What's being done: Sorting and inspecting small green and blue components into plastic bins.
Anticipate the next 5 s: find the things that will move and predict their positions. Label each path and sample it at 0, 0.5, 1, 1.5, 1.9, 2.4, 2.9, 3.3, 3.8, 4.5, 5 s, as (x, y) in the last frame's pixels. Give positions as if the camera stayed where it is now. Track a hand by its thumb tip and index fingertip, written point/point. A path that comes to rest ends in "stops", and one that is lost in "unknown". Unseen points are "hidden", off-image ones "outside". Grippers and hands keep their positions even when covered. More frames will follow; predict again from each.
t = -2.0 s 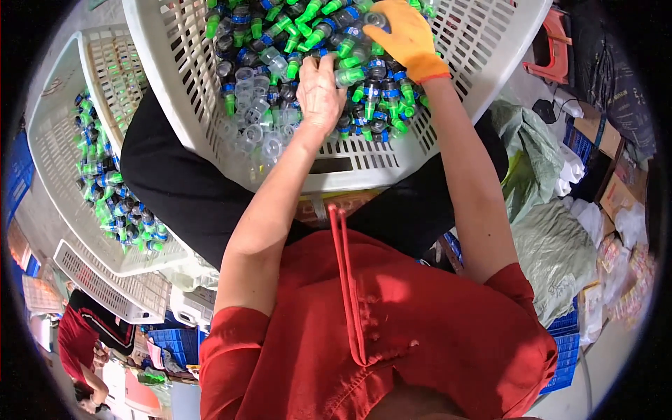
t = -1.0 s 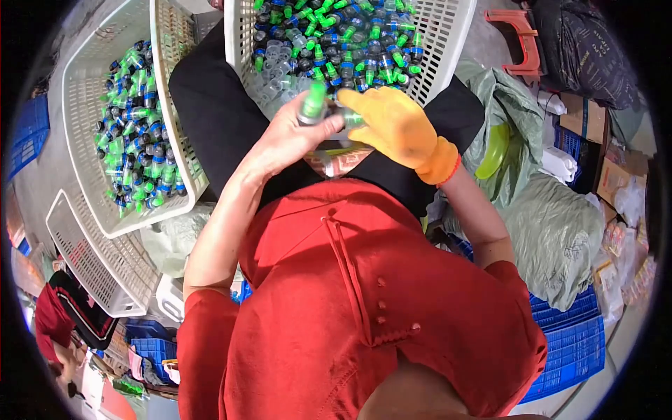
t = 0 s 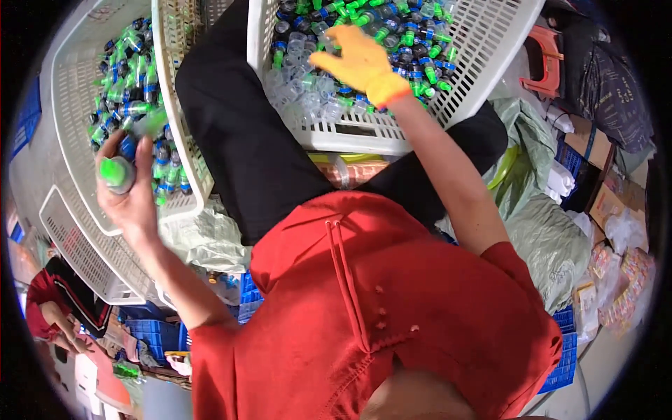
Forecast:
green and blue component: hidden hidden (365, 112) (374, 156) (376, 102) outside (333, 49) (343, 108) (282, 147) hidden hidden
clear plastic cap: (329, 44) (373, 54) (385, 121) (381, 156) (382, 102) outside (333, 45) (345, 103) (282, 146) hidden hidden
green and blue component: hidden hidden hidden hidden hidden hidden (378, 54) (377, 122) (313, 129) hidden hidden
clear plastic cap: hidden hidden hidden hidden hidden hidden (421, 43) (383, 124) hidden hidden hidden
left hand: (151, 142)/(130, 132) (308, 9)/(306, 13) (354, 128)/(353, 110) (372, 171)/(371, 144) (361, 99)/(361, 86) outside (366, 64)/(363, 61) (370, 118)/(366, 104) (308, 131)/(303, 117) outside outside
right hand: (315, 59)/(330, 38) (371, 69)/(371, 51) (397, 131)/(386, 109) (383, 172)/(382, 146) (378, 119)/(379, 97) outside (431, 51)/(426, 32) (376, 134)/(383, 112) (317, 150)/(314, 131) outside outside

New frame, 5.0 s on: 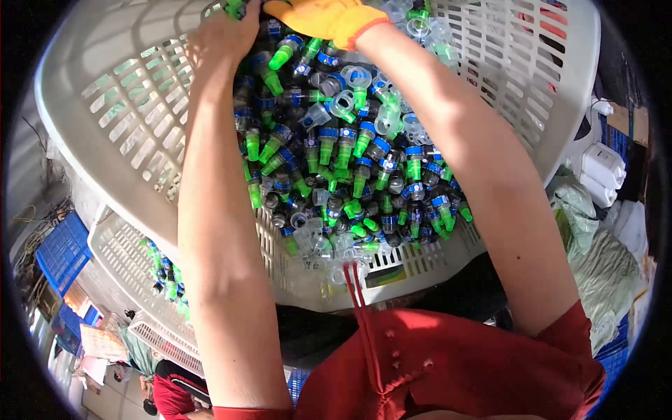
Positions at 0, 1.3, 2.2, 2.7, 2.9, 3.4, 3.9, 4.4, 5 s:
green and blue component: hidden hidden hidden hidden hidden hidden (384, 309) (399, 316) (382, 303)
clear plastic cap: hidden hidden hidden hidden hidden hidden (392, 318) (405, 316) (389, 303)
left hand: outside/(217, 18) (345, 44)/(318, 35) (394, 88)/(363, 88) (379, 245)/(361, 226) (320, 223)/(316, 208) (307, 181)/(306, 163) (375, 311)/(368, 292) (389, 306)/(381, 298) (368, 296)/(365, 292)
right hand: (271, 18)/(285, 12) (424, 8)/outside (384, 79)/(388, 66) (426, 195)/(429, 174) (429, 225)/(430, 207) (311, 133)/(306, 110) (407, 323)/(398, 302) (405, 336)/(407, 319) (382, 315)/(382, 295)

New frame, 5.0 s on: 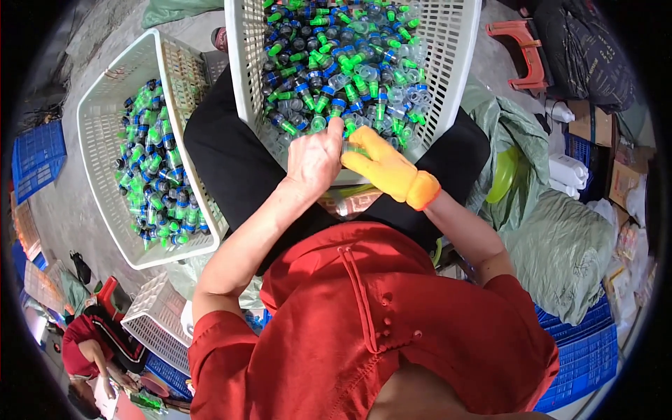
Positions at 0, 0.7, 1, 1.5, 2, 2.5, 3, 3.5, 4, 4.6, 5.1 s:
green and blue component: (348, 150) (278, 89) (312, 121) (259, 174) hidden hidden hidden hidden hidden hidden hidden
clear plastic cap: (354, 151) (276, 86) (312, 118) (259, 174) hidden hidden hidden hidden hidden hidden hidden
green and blue component: hidden (330, 102) (344, 122) (282, 149) hidden hidden hidden hidden hidden hidden hidden
clear plastic cap: hidden (365, 103) (351, 124) (297, 149) hidden hidden hidden hidden hidden hidden hidden
green and blue component: hidden hidden hidden hidden hidden (326, 105) (350, 158) (355, 156) (357, 163) (359, 171) (341, 123)
clear plastic cap: hidden hidden hidden hidden hidden (335, 101) (357, 158) hidden hidden (365, 170) (344, 120)
left hand: (334, 144)/(333, 131) (309, 92)/(315, 88) (337, 119)/(334, 111) (283, 149)/(278, 136) (317, 81)/(301, 75) (306, 99)/(311, 109) (339, 136)/(340, 154) (354, 160)/(344, 156) (344, 159)/(351, 139) (355, 182)/(357, 161) (344, 84)/(342, 79)
right hand: (347, 161)/(348, 143) (368, 118)/(370, 97) (350, 144)/(353, 117) (304, 175)/(293, 151) (344, 98)/(336, 81) (353, 108)/(348, 96) (353, 173)/(349, 146) (367, 169)/(361, 161) (365, 175)/(352, 158) (364, 180)/(361, 157) (402, 108)/(408, 91)

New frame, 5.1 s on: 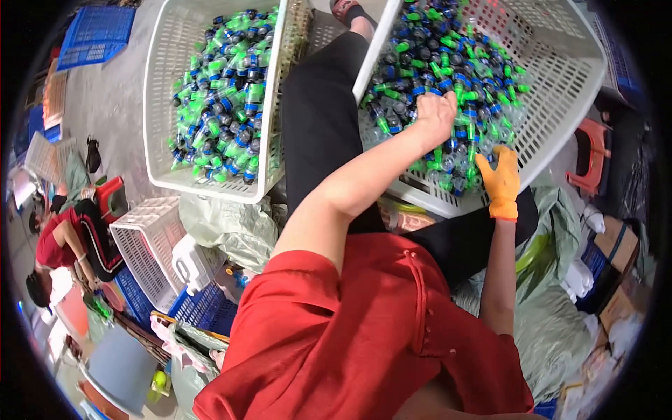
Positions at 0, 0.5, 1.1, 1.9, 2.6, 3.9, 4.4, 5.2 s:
green and blue component: (441, 149) (442, 102) (439, 113) hidden hidden hidden hidden hidden
clear plastic cap: (444, 148) (444, 98) (440, 109) hidden hidden hidden hidden hidden
green and blue component: hidden hidden hidden hidden (401, 109) (429, 177) (427, 189) (423, 208)
clear plastic cap: hidden hidden hidden hidden (449, 164) (434, 182) (430, 193) (424, 210)
left hand: (446, 112)/(446, 106) (453, 124)/(448, 115) (457, 136)/(453, 129) (264, 56)/(229, 45) (408, 118)/(402, 104) (428, 172)/(418, 175) (432, 135)/(425, 120) (445, 171)/(445, 166)
right hand: (483, 159)/(495, 147) (457, 158)/(470, 141) (461, 158)/(455, 155) (490, 150)/(492, 135) (453, 172)/(457, 158) (430, 198)/(422, 192) (480, 162)/(482, 145) (446, 192)/(460, 173)

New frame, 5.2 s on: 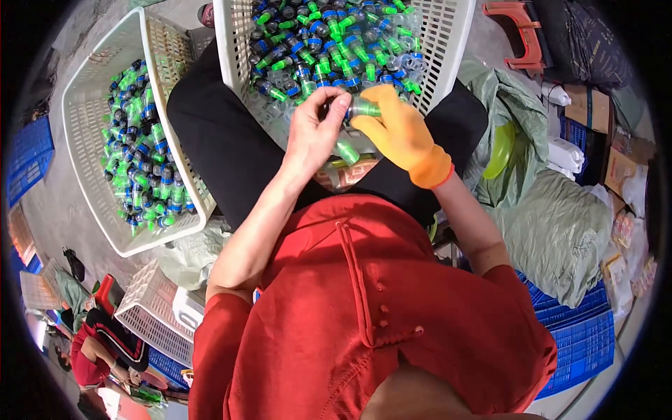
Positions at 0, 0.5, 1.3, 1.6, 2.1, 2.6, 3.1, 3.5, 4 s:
green and blue component: (345, 151) (327, 157) hidden hidden hidden hidden hidden hidden hidden
clear plastic cap: (348, 153) (328, 159) hidden hidden hidden hidden hidden hidden hidden
green and blue component: (355, 108) (327, 121) hidden hidden hidden hidden hidden hidden hidden
clear plastic cap: (364, 108) (337, 123) hidden hidden hidden hidden hidden hidden hidden
green and blue component: hidden hidden hidden (362, 62) (350, 108) (353, 138) (351, 92) (323, 74) (302, 102)
clear plastic cap: hidden hidden hidden (384, 65) (358, 108) (360, 138) (355, 91) (323, 70) (301, 98)
green and blue component: hidden hidden hidden hidden hidden hidden hidden (339, 68) (338, 98)
left hand: (348, 104)/(347, 99) (333, 116)/(328, 104) (347, 47)/(353, 39) (351, 79)/(353, 62) (338, 123)/(341, 97) (344, 149)/(340, 122) (349, 101)/(335, 90) (347, 77)/(339, 69) (327, 111)/(324, 98)
right hand: (363, 124)/(367, 98) (343, 136)/(340, 118) (397, 69)/(399, 55) (397, 69)/(402, 56) (368, 119)/(364, 98) (356, 150)/(352, 127) (374, 103)/(374, 90) (388, 97)/(387, 75) (379, 97)/(379, 77)

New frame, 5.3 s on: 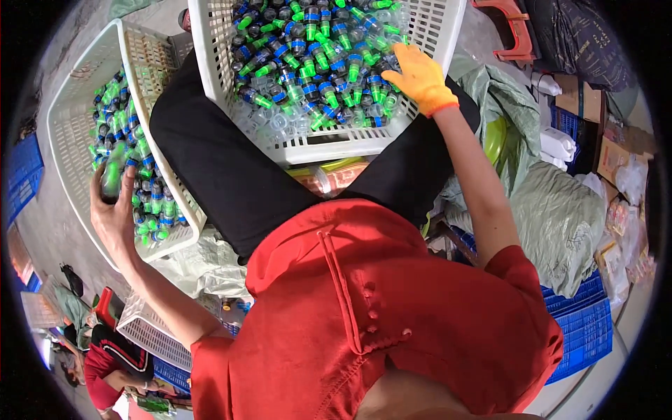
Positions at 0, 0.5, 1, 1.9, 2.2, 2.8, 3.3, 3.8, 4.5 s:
green and blue component: hidden hidden hidden (350, 165) (348, 154) (348, 154) (284, 55) (301, 80) (168, 150)
clear plastic cap: hidden (402, 84) (397, 93) (359, 166) (356, 155) (354, 155) (285, 50) (301, 75) (166, 148)
green and blue component: hidden hidden hidden hidden hidden hidden hidden (341, 106) (212, 128)
clear plastic cap: hidden hidden hidden hidden hidden hidden (363, 74) (348, 107) (223, 128)
left hand: (128, 169)/(104, 167) (369, 56)/(355, 39) (359, 60)/(352, 41) (353, 175)/(355, 159) (336, 151)/(335, 129) (329, 160)/(327, 147) (302, 70)/(293, 64) (333, 93)/(333, 91) (208, 126)/(192, 115)
right hand: (387, 72)/(395, 55) (402, 96)/(405, 78) (395, 106)/(400, 85) (363, 177)/(352, 147) (347, 168)/(346, 133) (349, 175)/(345, 150) (364, 87)/(362, 67) (340, 116)/(345, 92) (310, 103)/(309, 93)

